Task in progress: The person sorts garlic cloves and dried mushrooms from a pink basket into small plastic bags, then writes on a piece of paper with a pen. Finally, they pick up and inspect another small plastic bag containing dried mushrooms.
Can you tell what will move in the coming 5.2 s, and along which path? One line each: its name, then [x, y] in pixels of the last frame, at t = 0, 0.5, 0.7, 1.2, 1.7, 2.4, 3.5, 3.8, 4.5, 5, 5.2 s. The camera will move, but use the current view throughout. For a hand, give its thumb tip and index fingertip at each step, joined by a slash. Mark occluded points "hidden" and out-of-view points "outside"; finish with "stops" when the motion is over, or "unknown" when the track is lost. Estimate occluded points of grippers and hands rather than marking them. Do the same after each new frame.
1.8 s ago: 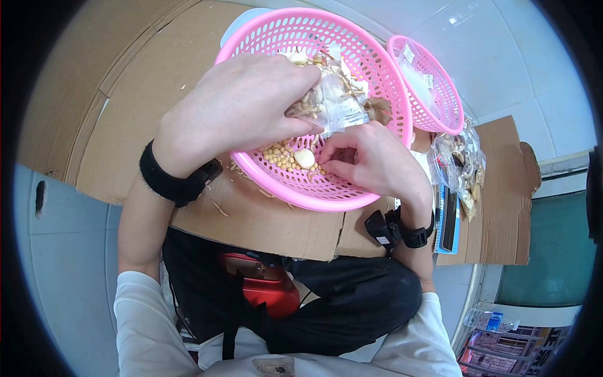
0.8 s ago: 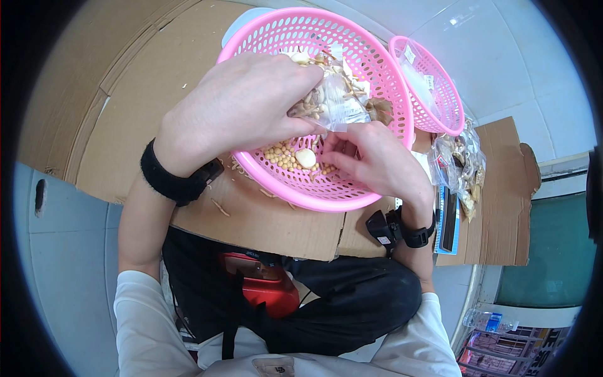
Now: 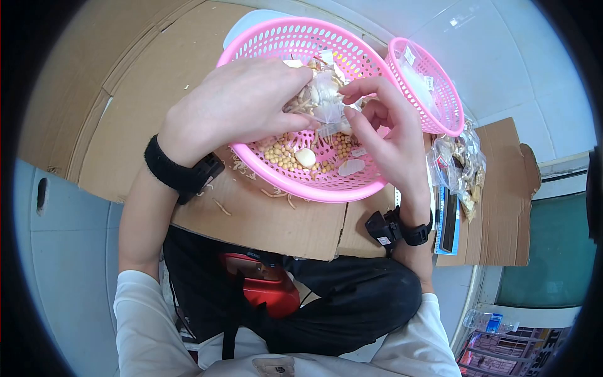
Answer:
right hand: [354, 112]/[349, 95] [357, 121]/[336, 97] [361, 116]/[347, 97] [342, 143]/[336, 138] [329, 155]/[328, 144] [330, 164]/[326, 157] [332, 165]/[323, 160] [331, 168]/[324, 162] [335, 168]/[326, 158] [336, 156]/[330, 147] [339, 147]/[337, 137]

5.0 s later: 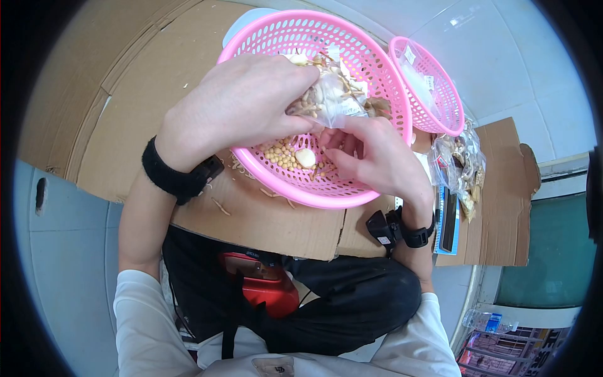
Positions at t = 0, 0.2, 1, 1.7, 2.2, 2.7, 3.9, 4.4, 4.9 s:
right hand: [336, 155]/[330, 146] [338, 146]/[336, 137] [352, 109]/[347, 98] [334, 166]/[328, 161] [347, 113]/[350, 118] [347, 103]/[354, 111] [344, 117]/[349, 126] [328, 166]/[323, 155] [327, 163]/[320, 144]

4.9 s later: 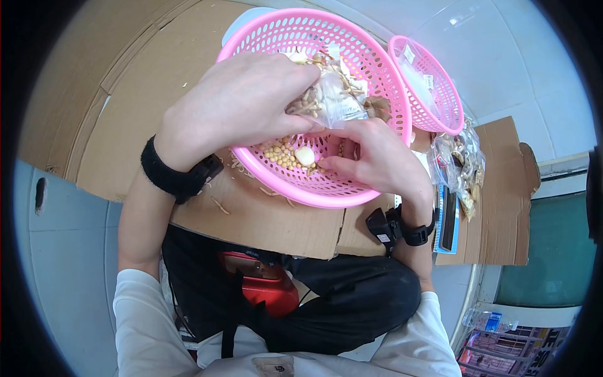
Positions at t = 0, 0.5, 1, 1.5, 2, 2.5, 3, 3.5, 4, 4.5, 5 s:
small clear plastic bag of dried root strips: [316, 101] [316, 101] [316, 100] [315, 101] [314, 98] [311, 97] [310, 98] [312, 98] [308, 93] [324, 82] [311, 77]
left hand: [300, 118]/[303, 81] [302, 120]/[302, 84] [304, 119]/[301, 85] [301, 118]/[302, 84] [299, 118]/[295, 86] [298, 118]/[290, 87] [302, 118]/[291, 87] [300, 118]/[296, 82] [308, 115]/[297, 81] [349, 87]/[324, 65] [327, 92]/[309, 65]
right hand: [327, 161]/[320, 143] [330, 169]/[323, 161] [330, 163]/[326, 158] [333, 150]/[334, 141] [344, 115]/[345, 107] [353, 103]/[349, 91] [357, 114]/[341, 94] [340, 136]/[344, 138] [337, 145]/[340, 139] [346, 136]/[347, 136] [373, 54]/[352, 88]

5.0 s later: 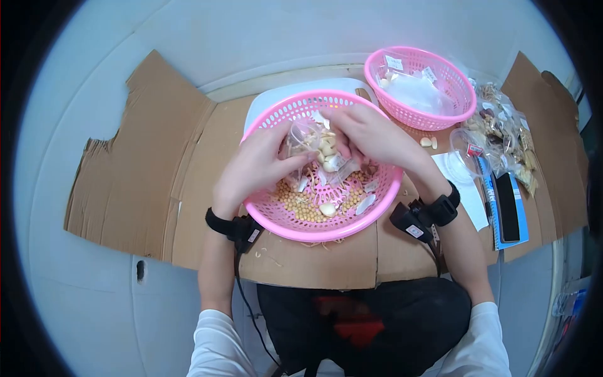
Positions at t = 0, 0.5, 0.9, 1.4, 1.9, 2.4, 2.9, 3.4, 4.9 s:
small clear plastic bag of dried root strips: [301, 151] [307, 149] [306, 157] [304, 157] [291, 148] [294, 150] [295, 150] [296, 147] [302, 164]
left hand: [313, 157]/[298, 140] [316, 159]/[304, 128] [320, 174]/[309, 141] [326, 174]/[307, 136] [313, 146]/[285, 131] [316, 152]/[284, 137] [317, 154]/[285, 139] [311, 159]/[286, 140] [311, 184]/[304, 151]
right hand: [324, 111]/[332, 144] [319, 133]/[313, 130] [317, 147]/[307, 144] [314, 134]/[312, 133] [316, 200]/[311, 186] [323, 210]/[322, 203] [323, 195]/[325, 190] [298, 176]/[309, 175] [318, 161]/[321, 161]

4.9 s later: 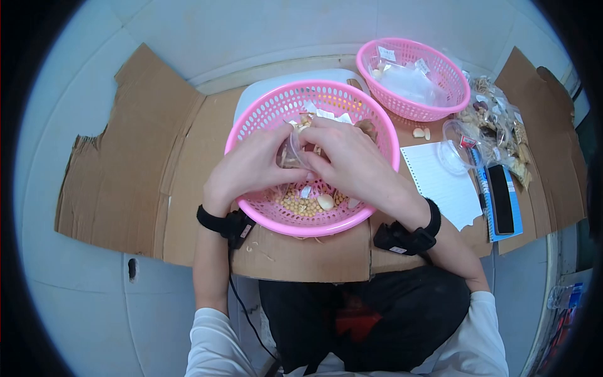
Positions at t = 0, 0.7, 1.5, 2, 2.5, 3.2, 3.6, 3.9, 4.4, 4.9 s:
small clear plastic bag of dried root strips: [293, 155] [286, 145] [287, 146] [287, 145] [287, 143] [287, 143] [286, 139] [293, 150] stops
left hand: [303, 175]/[295, 141] [304, 151]/[285, 131] [308, 155]/[283, 137] [307, 155]/[286, 136] [303, 152]/[283, 134] [300, 152]/[283, 132] [292, 150]/[281, 134] [304, 165]/[291, 142] [307, 175]/[305, 138] [299, 159]/[294, 131]
right hand: [310, 151]/[313, 152] [302, 198]/[307, 193] [317, 196]/[313, 193] [311, 187]/[308, 182] [312, 184]/[298, 180] [307, 182]/[294, 179] [293, 176]/[291, 170] [305, 128]/[309, 119] [305, 150]/[304, 136] [291, 155]/[296, 146]

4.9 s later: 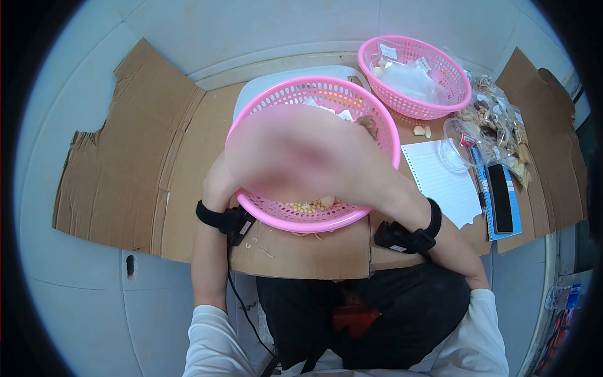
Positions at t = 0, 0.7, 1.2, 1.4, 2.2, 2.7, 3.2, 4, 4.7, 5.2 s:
right hand: [292, 151]/[297, 142] [317, 195]/[310, 186] [321, 182]/[321, 176] [324, 183]/[327, 182] [317, 194]/[313, 188] [319, 195]/[322, 193] [314, 189]/[318, 185] [307, 185]/[312, 178] [312, 185]/[308, 179] [295, 148]/[294, 137]

